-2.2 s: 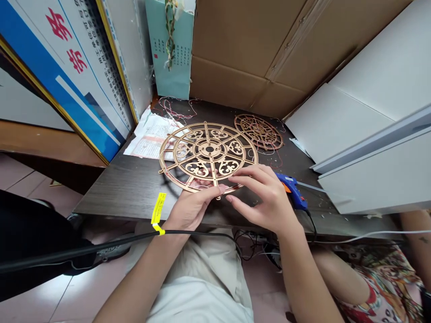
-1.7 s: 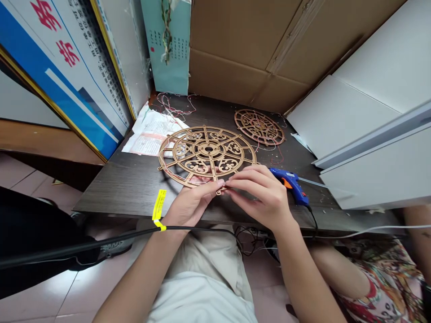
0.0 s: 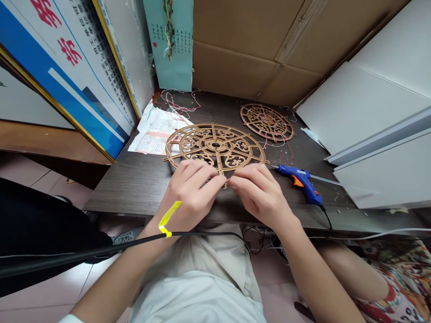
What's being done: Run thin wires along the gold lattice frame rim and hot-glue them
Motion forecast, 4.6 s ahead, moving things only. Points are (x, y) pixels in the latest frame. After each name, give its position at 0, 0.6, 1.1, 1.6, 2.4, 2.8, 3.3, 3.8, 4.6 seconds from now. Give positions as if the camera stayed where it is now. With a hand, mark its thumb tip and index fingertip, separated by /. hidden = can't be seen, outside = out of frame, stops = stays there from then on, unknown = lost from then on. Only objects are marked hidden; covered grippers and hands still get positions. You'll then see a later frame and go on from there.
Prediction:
thin red and white wires: (226, 179) (227, 179) (223, 185) (227, 188) (223, 187) (227, 188) (222, 188) stops
left hand: (217, 185)/(226, 182) (215, 185)/(226, 184) (210, 188)/(222, 187) stops
right hand: (237, 187)/(228, 182) (235, 190)/(225, 185) (231, 193)/(224, 188) (233, 195)/(236, 186) (231, 193)/(226, 187) (237, 191)/(237, 191) (227, 194)/(225, 191) stops

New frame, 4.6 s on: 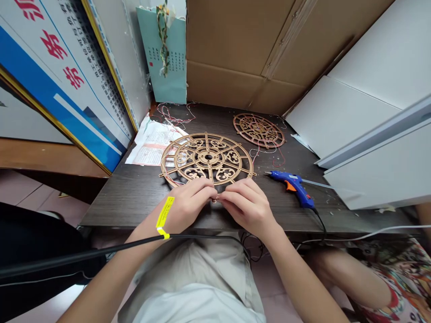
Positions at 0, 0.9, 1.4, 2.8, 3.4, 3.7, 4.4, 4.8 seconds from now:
large gold lattice frame: (207, 159) (206, 163) (203, 166) (208, 168) (209, 167) (206, 163) (191, 161) (191, 161)
thin red and white wires: (218, 195) (220, 200) (220, 204) (216, 209) (218, 207) (213, 200) (218, 198) (216, 196)
left hand: (209, 196)/(215, 196) (208, 198)/(213, 201) (204, 206)/(213, 207) (201, 209)/(208, 211) (205, 223)/(197, 228) (203, 218)/(203, 218) (189, 206)/(187, 173) (200, 202)/(179, 170)
right hand: (223, 200)/(219, 198) (226, 208)/(228, 206) (231, 207)/(229, 196) (226, 212)/(228, 206) (227, 209)/(227, 204) (219, 205)/(220, 199) (227, 199)/(232, 194) (226, 202)/(225, 197)

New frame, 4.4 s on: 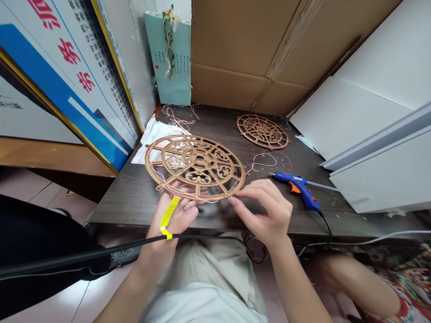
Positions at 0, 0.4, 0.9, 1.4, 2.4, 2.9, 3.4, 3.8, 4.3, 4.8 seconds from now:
thin red and white wires: (222, 198) (220, 196) (212, 192) (218, 199) (216, 188) (216, 188) (215, 189) stops
left hand: (194, 206)/(192, 173) (205, 203)/(184, 171) (211, 206)/(179, 170) (206, 206)/(178, 170) (209, 204)/(184, 171) (209, 201)/(183, 169) (205, 199)/(183, 168) (203, 196)/(183, 170) (195, 200)/(185, 170) unknown
right hand: (231, 200)/(237, 195) (230, 203)/(229, 198) (227, 208)/(223, 192) (223, 208)/(218, 202) (221, 189)/(219, 186) (218, 186)/(219, 187) (217, 188)/(216, 187) (218, 189)/(217, 189) (221, 192)/(219, 191) (221, 203)/(220, 194)

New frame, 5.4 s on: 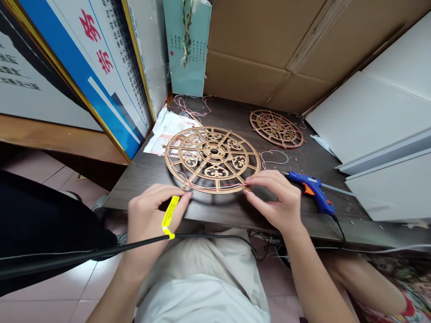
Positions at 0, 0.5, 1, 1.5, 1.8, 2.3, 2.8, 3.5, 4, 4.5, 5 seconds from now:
left hand: (192, 197)/(190, 196) (192, 203)/(192, 198) (193, 201)/(195, 195) (196, 195)/(200, 195) stops

